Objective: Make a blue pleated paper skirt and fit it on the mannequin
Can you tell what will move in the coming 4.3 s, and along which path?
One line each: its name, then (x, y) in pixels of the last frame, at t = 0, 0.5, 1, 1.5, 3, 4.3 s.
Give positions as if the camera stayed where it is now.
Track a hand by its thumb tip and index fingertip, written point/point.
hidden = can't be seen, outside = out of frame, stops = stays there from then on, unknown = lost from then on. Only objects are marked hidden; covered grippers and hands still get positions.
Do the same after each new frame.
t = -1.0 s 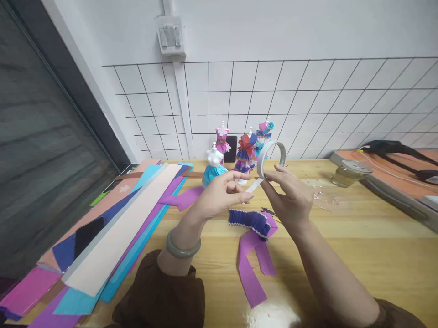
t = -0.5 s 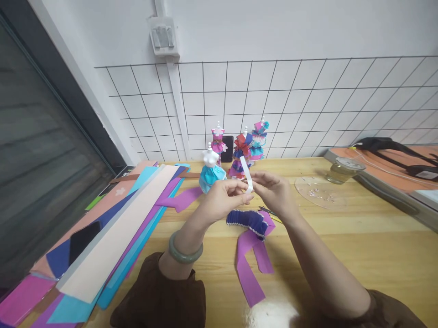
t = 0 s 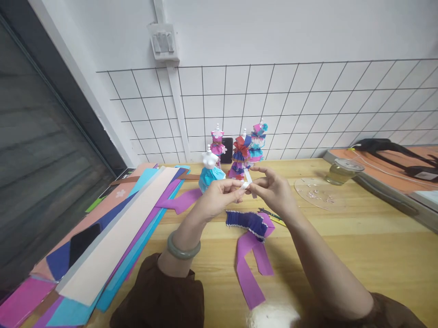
white double-sided tape roll: (248, 177) (252, 172) (254, 172) (254, 174) (243, 183) (255, 201)
white mannequin with turquoise skirt: (211, 173) (211, 173) (211, 173) (211, 173) (212, 177) (228, 191)
left hand: (249, 191)/(253, 188) (245, 193)/(249, 193) (242, 191)/(247, 194) (239, 189)/(239, 197) (210, 174)/(203, 176) (236, 183)/(226, 162)
right hand: (246, 184)/(250, 170) (252, 183)/(250, 184) (252, 184)/(249, 185) (250, 185)/(248, 186) (244, 192)/(239, 193) (245, 188)/(244, 189)

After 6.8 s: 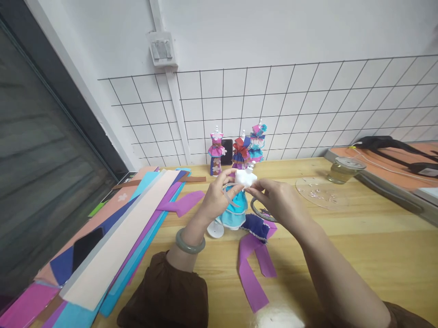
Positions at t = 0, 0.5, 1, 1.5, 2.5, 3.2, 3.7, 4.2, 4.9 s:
white double-sided tape roll: (266, 207) (268, 206) (272, 211) (274, 217) (273, 215) (274, 215) (271, 213) (272, 211) (271, 221)
white mannequin with turquoise skirt: (235, 200) (234, 202) (234, 208) (234, 208) (236, 213) (240, 218) (238, 204) stops
left hand: (243, 187)/(238, 171) (243, 187)/(238, 172) (242, 187)/(238, 175) (241, 188)/(238, 175) (242, 189)/(239, 174) (241, 189)/(240, 178) (236, 182)/(235, 184) (249, 196)/(242, 184) (246, 193)/(241, 180)
right hand: (248, 189)/(254, 195) (249, 189)/(252, 192) (249, 192)/(249, 197) (250, 194)/(249, 198) (252, 195)/(254, 203) (252, 195)/(255, 206) (251, 190)/(250, 195) (252, 184)/(253, 190) (255, 193)/(250, 196)

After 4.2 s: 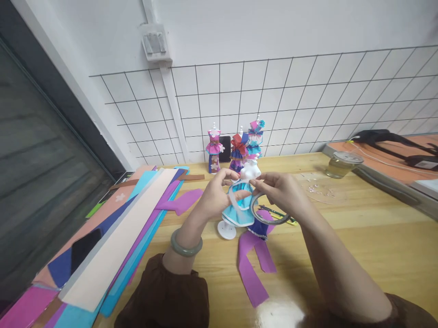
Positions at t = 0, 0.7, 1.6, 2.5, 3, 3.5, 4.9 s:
white double-sided tape roll: (270, 208) (269, 218) (266, 199) (268, 202) (270, 206) (279, 216) (277, 214)
white mannequin with turquoise skirt: (241, 198) (239, 200) (236, 203) (232, 200) (234, 206) (237, 207) (240, 214)
left hand: (248, 193)/(241, 181) (245, 190)/(239, 177) (243, 192)/(238, 176) (240, 187)/(235, 174) (245, 192)/(241, 178) (247, 196)/(245, 182) (238, 182)/(240, 188)
right hand: (251, 181)/(252, 187) (254, 190)/(249, 193) (255, 188)/(252, 194) (255, 188)/(255, 196) (252, 186)/(252, 196) (255, 194)/(252, 195) (255, 193)/(255, 197)

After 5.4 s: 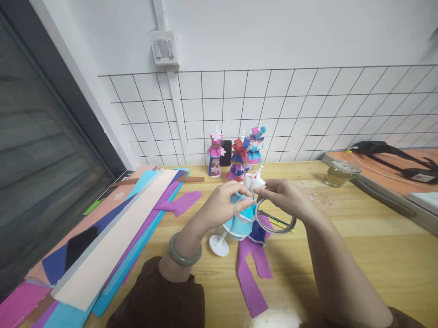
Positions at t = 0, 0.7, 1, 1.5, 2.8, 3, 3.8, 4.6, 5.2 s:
white double-sided tape roll: (276, 214) (269, 225) (271, 219) (262, 205) (270, 208) (276, 217) (274, 222) stops
left hand: (254, 204)/(253, 202) (250, 200)/(245, 190) (249, 199)/(244, 188) (242, 193)/(238, 179) (246, 193)/(239, 181) (250, 195)/(243, 183) (248, 204)/(246, 189) (251, 206)/(252, 212) (238, 196)/(243, 191)
right hand: (254, 189)/(257, 199) (257, 198)/(255, 206) (255, 198)/(254, 206) (256, 197)/(253, 205) (252, 189)/(254, 197) (253, 192)/(254, 197) (252, 199)/(249, 187) (248, 190)/(248, 187) (250, 190)/(250, 189)

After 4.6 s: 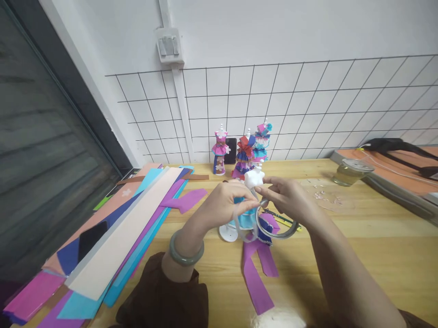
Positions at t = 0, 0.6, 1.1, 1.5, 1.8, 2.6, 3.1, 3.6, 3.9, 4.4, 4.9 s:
white double-sided tape roll: (277, 218) (278, 219) (277, 220) (274, 219) (263, 219) (237, 219) (216, 221) (220, 217) (229, 220) (228, 222) (223, 221)
white mannequin with turquoise skirt: (245, 205) (250, 200) (249, 201) (243, 201) (226, 196) (202, 199) (189, 203) (191, 207) (191, 208) (192, 211) (191, 201)
small black and yellow snips: (276, 215) (276, 215) (276, 215) hidden hidden hidden hidden hidden (281, 207) (240, 210) (236, 207)
left hand: (258, 203)/(259, 209) (244, 193)/(249, 189) (242, 188)/(245, 176) (250, 192)/(250, 166) (240, 190)/(242, 159) (214, 192)/(220, 167) (215, 199)/(229, 177) (219, 202)/(234, 180) (220, 201)/(234, 179) (219, 203)/(237, 184) (220, 202)/(242, 187)
right hand: (255, 187)/(254, 185) (257, 187)/(256, 187) (256, 187)/(255, 187) (258, 190)/(254, 183) (251, 194)/(251, 183) (230, 213)/(225, 218) (245, 222)/(235, 222) unknown

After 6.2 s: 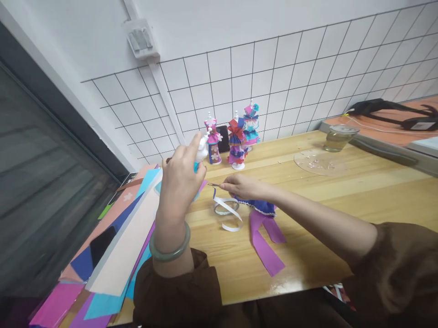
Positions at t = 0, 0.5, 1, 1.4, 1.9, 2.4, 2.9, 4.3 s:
white mannequin with turquoise skirt: (187, 163) (181, 164) (206, 173) (233, 187) (232, 188) (197, 168) (200, 169) (228, 184)
small black and yellow snips: (218, 186) (200, 200) (212, 217) stops
dark blue pleated paper with white trim: (259, 206) (259, 206) (259, 206) (259, 206) (259, 206) (259, 206) (242, 205) (251, 223)
left hand: (199, 163)/(203, 134) (192, 159)/(190, 124) (213, 154)/(198, 124) (243, 163)/(229, 132) (239, 163)/(228, 132) (196, 150)/(173, 127) (198, 153)/(170, 128) (246, 168)/(231, 158)
right hand: (218, 186)/(227, 195) (200, 197)/(205, 200) (220, 202)/(216, 203) (252, 164)/(254, 142) (250, 159)/(248, 138) (244, 186)/(243, 182) (243, 192)/(237, 196) (275, 196)/(273, 199)

